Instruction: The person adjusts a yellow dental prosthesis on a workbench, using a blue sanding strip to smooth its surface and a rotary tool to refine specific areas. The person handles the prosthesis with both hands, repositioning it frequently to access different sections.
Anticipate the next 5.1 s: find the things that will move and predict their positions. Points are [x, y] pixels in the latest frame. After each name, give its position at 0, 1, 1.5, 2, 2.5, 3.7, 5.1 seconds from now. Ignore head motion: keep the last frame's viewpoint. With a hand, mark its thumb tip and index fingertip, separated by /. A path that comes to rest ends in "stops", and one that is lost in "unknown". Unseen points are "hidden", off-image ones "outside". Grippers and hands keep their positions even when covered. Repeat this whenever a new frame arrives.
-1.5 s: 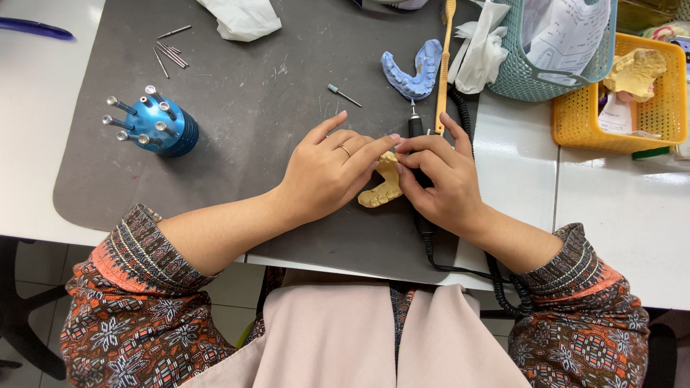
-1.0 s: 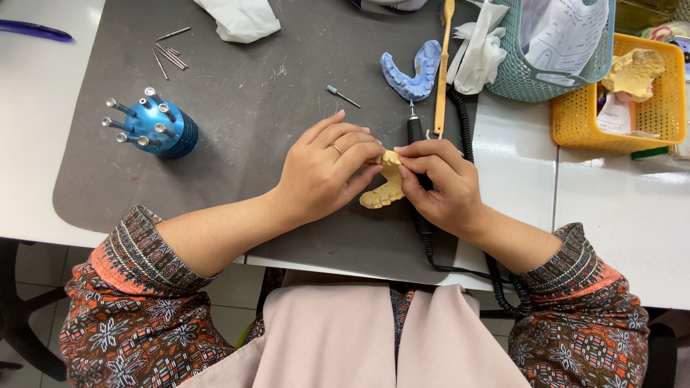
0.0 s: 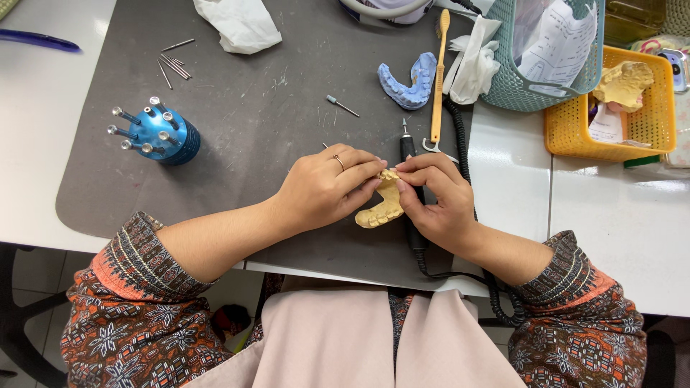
yellow dental arch cast: [385, 202] [368, 203] [375, 203] [380, 209] [382, 211] [431, 331] [439, 319]
left hand: [376, 180]/[381, 164] [369, 208]/[372, 157] [367, 213]/[378, 183] [371, 217]/[385, 201] [373, 218]/[386, 201] [411, 318]/[435, 321] [425, 335]/[443, 352]
right hand: [400, 180]/[404, 177] [391, 197]/[399, 197] [388, 214]/[401, 195] [385, 226]/[398, 196] [382, 218]/[400, 192] [416, 300]/[453, 269] [420, 320]/[462, 279]

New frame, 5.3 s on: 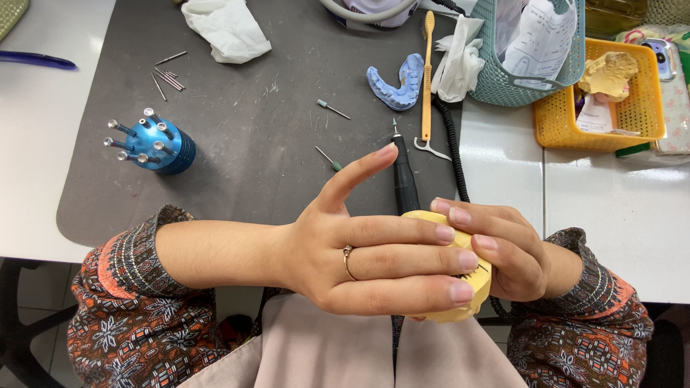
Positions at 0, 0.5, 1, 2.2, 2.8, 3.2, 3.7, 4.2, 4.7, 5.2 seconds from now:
yellow dental arch cast: [455, 274] [455, 277] [419, 226] [464, 233] [453, 193] [379, 174] [383, 192] [383, 190] [383, 188] [382, 180]
left hand: [442, 286]/[463, 290] [441, 288]/[463, 291] [426, 240]/[428, 177] [406, 259]/[425, 187] [399, 203]/[416, 155] [357, 166]/[361, 146] [361, 179]/[356, 171] [363, 175]/[358, 166] [365, 175]/[356, 169] [359, 131]/[348, 132]
right hand: [436, 288]/[475, 236] [435, 288]/[475, 239] [440, 273]/[460, 193] [525, 210]/[426, 194] [479, 193]/[441, 147] [385, 177]/[385, 155] [430, 136]/[431, 131] [433, 126]/[434, 124] [445, 120]/[445, 120] [488, 94]/[487, 92]

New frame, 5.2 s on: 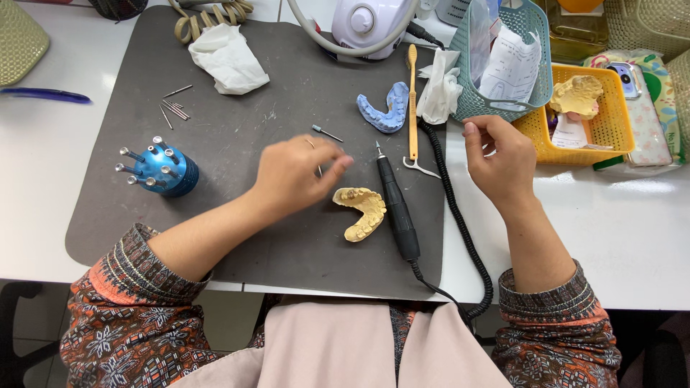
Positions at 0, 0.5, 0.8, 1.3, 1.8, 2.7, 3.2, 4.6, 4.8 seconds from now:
blue paper strip: hidden hidden hidden hidden [385, 106] [395, 161] [392, 195] [391, 199] [391, 201]
left hand: [347, 160]/[337, 161] [334, 104]/[335, 75] [362, 80]/[361, 52] [344, 65]/[324, 46] [367, 149]/[366, 116] [364, 187]/[380, 163] [356, 201]/[352, 184] [359, 199]/[361, 192] [359, 199]/[361, 192]
right hand: [467, 125]/[467, 123] [441, 144]/[442, 134] [438, 147]/[441, 136] [437, 147]/[440, 134] [411, 174]/[411, 155] [388, 160]/[385, 149] [398, 184]/[380, 179] [390, 190]/[375, 184] [387, 191]/[374, 185]

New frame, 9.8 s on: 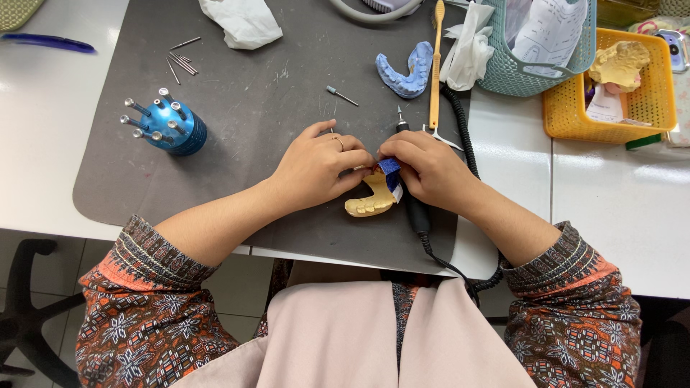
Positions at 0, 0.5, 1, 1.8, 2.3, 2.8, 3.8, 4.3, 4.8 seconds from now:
blue paper strip: [391, 174] [399, 158] [393, 165] [388, 173] [387, 171] [392, 162] [386, 173] stops
right hand: [399, 165]/[385, 153] [406, 156]/[394, 141] [404, 159]/[387, 146] [396, 162]/[378, 156] [398, 160]/[378, 154] [396, 155]/[389, 140] [394, 163]/[376, 157] stops

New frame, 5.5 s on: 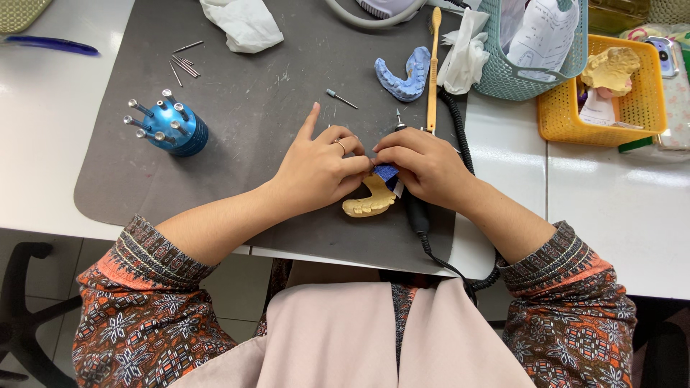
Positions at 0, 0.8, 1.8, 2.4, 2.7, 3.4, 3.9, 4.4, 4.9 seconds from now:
blue paper strip: [387, 174] [389, 172] [398, 155] [399, 155] [399, 155] [396, 146] [376, 152] stops
black rotary handpiece: [413, 194] [413, 194] [413, 194] [413, 194] [413, 194] [413, 194] [413, 182] [466, 200] [497, 242]
small dental crown: hidden hidden hidden [375, 161] [377, 170] [374, 170] [370, 165] [363, 169] [377, 202]
left hand: [362, 177]/[363, 168] [361, 176]/[361, 170] [363, 173]/[359, 168] [368, 168]/[376, 162] [371, 178]/[379, 170] [368, 178]/[375, 171] [363, 170]/[369, 167] [357, 175]/[365, 167] [370, 208]/[374, 196]
right hand: [395, 166]/[381, 158] [398, 166]/[383, 156] [407, 152]/[395, 139] [408, 152]/[398, 139] [407, 151]/[398, 139] [407, 149]/[394, 131] [416, 172]/[393, 156] [418, 180]/[446, 155] [451, 235]/[463, 196]

